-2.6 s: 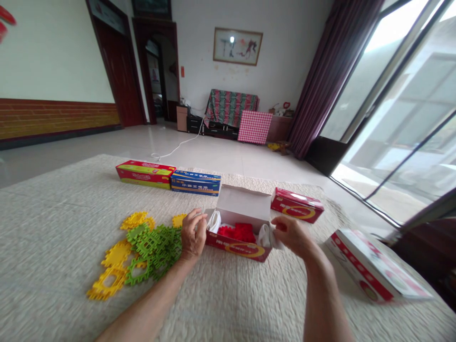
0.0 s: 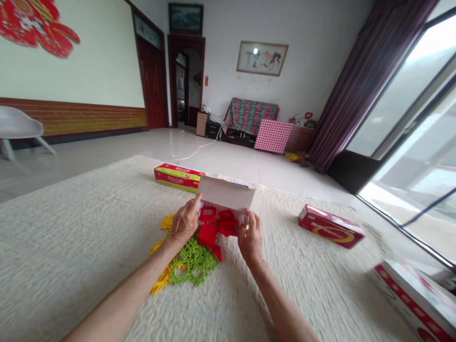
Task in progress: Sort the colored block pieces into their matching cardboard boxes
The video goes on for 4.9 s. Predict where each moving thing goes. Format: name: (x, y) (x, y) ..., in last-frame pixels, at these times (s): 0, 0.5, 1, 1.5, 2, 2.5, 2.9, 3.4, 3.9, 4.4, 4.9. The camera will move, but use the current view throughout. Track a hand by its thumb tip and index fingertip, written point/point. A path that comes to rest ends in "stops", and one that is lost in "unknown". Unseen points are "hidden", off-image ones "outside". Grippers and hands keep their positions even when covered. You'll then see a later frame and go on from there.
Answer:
red cardboard box: (222, 211) (221, 198) (223, 197) (264, 226) (302, 275) (310, 283) (306, 280) (311, 286) (312, 291) stops
bunch of red block pieces: (214, 228) (224, 252) stops
left hand: (195, 209)/(201, 193) (194, 201)/(200, 186) (197, 199)/(203, 184) (228, 220)/(237, 201) (266, 253)/(262, 236) (266, 250)/(261, 234) (269, 259)/(270, 243) (272, 268)/(275, 245) (274, 267)/(273, 243) (271, 265)/(275, 245) (273, 257)/(273, 246)
right hand: (246, 225)/(245, 209) (242, 216)/(242, 199) (245, 212)/(243, 196) (294, 244)/(294, 220) (351, 297)/(344, 279) (370, 308)/(368, 286) (353, 305)/(348, 290) (358, 316)/(363, 277) (363, 320)/(356, 284) (350, 310)/(343, 289) (346, 310)/(343, 290)

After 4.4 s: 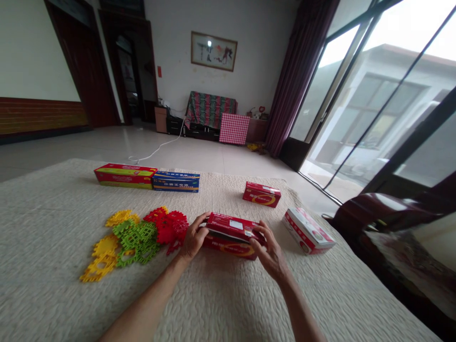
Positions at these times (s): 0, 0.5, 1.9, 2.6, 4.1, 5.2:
red cardboard box: (232, 236) (231, 236) (230, 236) (230, 237) (225, 236) (222, 188)
left hand: (206, 228)/(211, 213) (206, 221)/(210, 214) (206, 224)/(211, 216) (210, 226)/(211, 214) (208, 227)/(212, 219) (157, 188)/(162, 187)
right hand: (253, 239)/(253, 229) (251, 240)/(253, 230) (254, 238)/(251, 232) (255, 242)/(253, 230) (245, 248)/(240, 235) (229, 190)/(224, 181)

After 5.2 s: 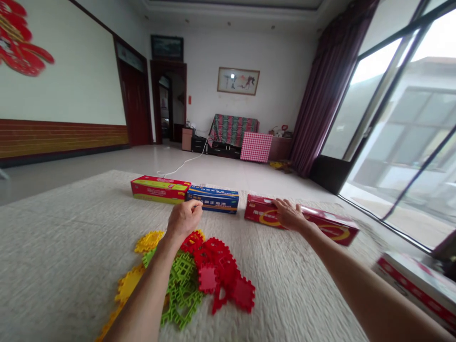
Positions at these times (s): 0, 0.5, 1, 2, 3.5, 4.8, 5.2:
blue cardboard box: (213, 199) (213, 199) (211, 198) (231, 227) (257, 279) stops
bunch of red block pieces: (219, 270) (219, 270) (219, 270) (206, 267) (170, 270) stops
left hand: (198, 207)/(202, 206) (191, 213)/(196, 211) (190, 214)/(195, 211) (257, 309)/(252, 276) (226, 271)/(233, 244) (220, 231)/(218, 225) (215, 233)/(211, 229)
right hand: (279, 215)/(270, 202) (241, 219)/(233, 206) (222, 204)/(219, 200) (257, 234)/(252, 230) (295, 288)/(285, 261) (305, 250)/(303, 241) (311, 246)/(310, 245)

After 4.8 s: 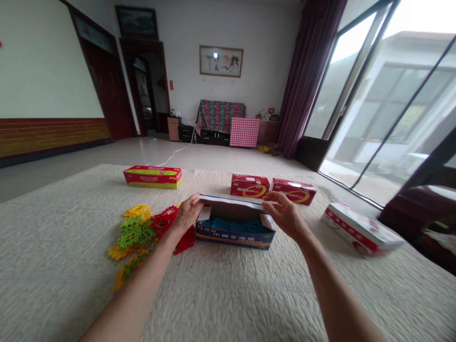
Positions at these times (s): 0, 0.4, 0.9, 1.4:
left hand: (205, 199)/(205, 197) (203, 203)/(199, 202) (215, 217)/(210, 202) (191, 208)/(191, 199)
right hand: (265, 203)/(265, 198) (271, 201)/(271, 201) (263, 215)/(259, 206) (276, 217)/(270, 215)

